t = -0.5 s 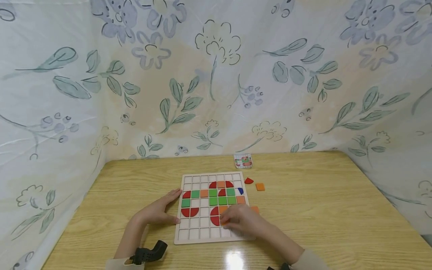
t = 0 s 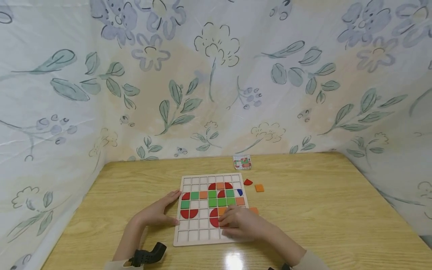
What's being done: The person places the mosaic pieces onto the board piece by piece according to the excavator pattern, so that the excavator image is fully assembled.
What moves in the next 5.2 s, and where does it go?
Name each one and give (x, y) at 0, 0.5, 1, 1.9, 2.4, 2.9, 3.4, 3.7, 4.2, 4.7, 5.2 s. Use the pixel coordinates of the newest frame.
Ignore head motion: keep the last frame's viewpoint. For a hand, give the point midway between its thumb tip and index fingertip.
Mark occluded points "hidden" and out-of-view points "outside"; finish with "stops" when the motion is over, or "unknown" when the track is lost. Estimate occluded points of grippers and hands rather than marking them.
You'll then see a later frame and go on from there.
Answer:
orange square tile: (259, 187) (259, 187) (259, 187) (259, 188) (260, 190) (260, 194) (245, 206) (236, 212) (233, 213) (231, 212) (231, 210)
right hand: (222, 231) (238, 215) (257, 199) (257, 187) (259, 190) (259, 195) (243, 208) (235, 215) (231, 217) (231, 216) (248, 208)

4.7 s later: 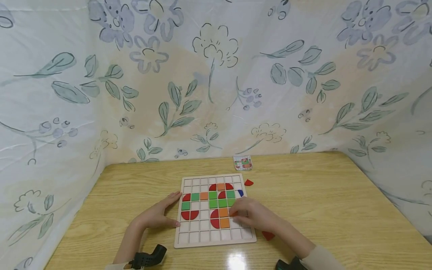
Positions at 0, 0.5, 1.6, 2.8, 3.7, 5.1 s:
orange square tile: (258, 223) (258, 223) (257, 221) (261, 219) (244, 219) (235, 222)
right hand: (233, 218) (249, 209) (255, 222) (261, 220) (244, 222) (241, 224)

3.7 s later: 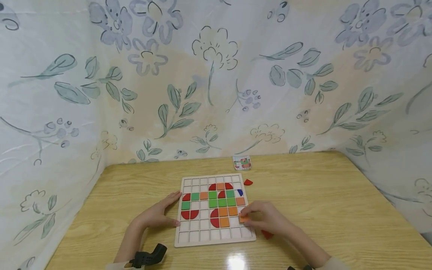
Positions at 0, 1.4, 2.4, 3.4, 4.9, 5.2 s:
orange square tile: (244, 219) (235, 222) stops
red quarter-circle tile: (267, 235) hidden (269, 234) (245, 209) stops
right hand: (244, 221) (241, 224) (266, 237) (242, 212) (240, 209) (247, 189)

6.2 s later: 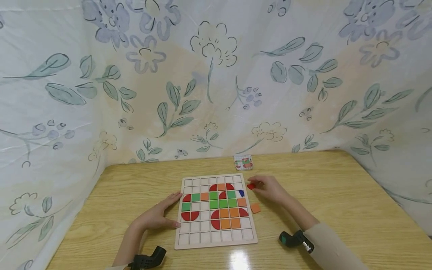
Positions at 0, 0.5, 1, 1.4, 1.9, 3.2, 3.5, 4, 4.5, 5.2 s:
red quarter-circle tile: (251, 186) (253, 187) (250, 197) (245, 211) (245, 219) stops
right hand: (252, 186) (254, 188) (250, 198) (244, 213) (244, 221) (245, 223) (245, 224) (247, 223) (254, 212) (256, 202)

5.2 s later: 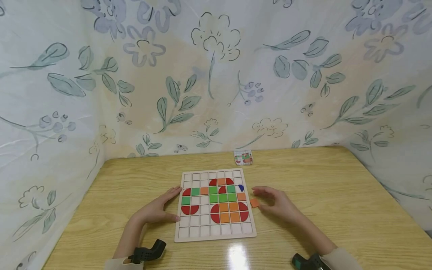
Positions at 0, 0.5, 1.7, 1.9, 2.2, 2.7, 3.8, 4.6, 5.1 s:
orange square tile: (254, 203) (256, 204) (256, 204) (256, 204) (256, 203) (249, 202) (200, 203) (196, 201) (195, 202)
right hand: (257, 198) (258, 202) (258, 203) (258, 203) (258, 203) (251, 202) (200, 204) (195, 203) (194, 203)

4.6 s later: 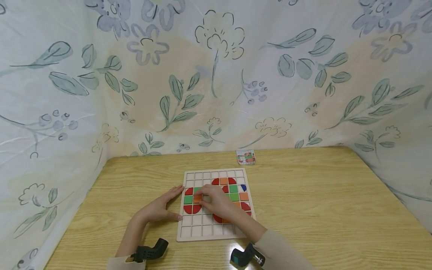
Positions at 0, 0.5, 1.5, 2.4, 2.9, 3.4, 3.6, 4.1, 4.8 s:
right hand: (197, 200) (195, 200) (196, 201) (197, 201) (194, 203) (186, 211) stops

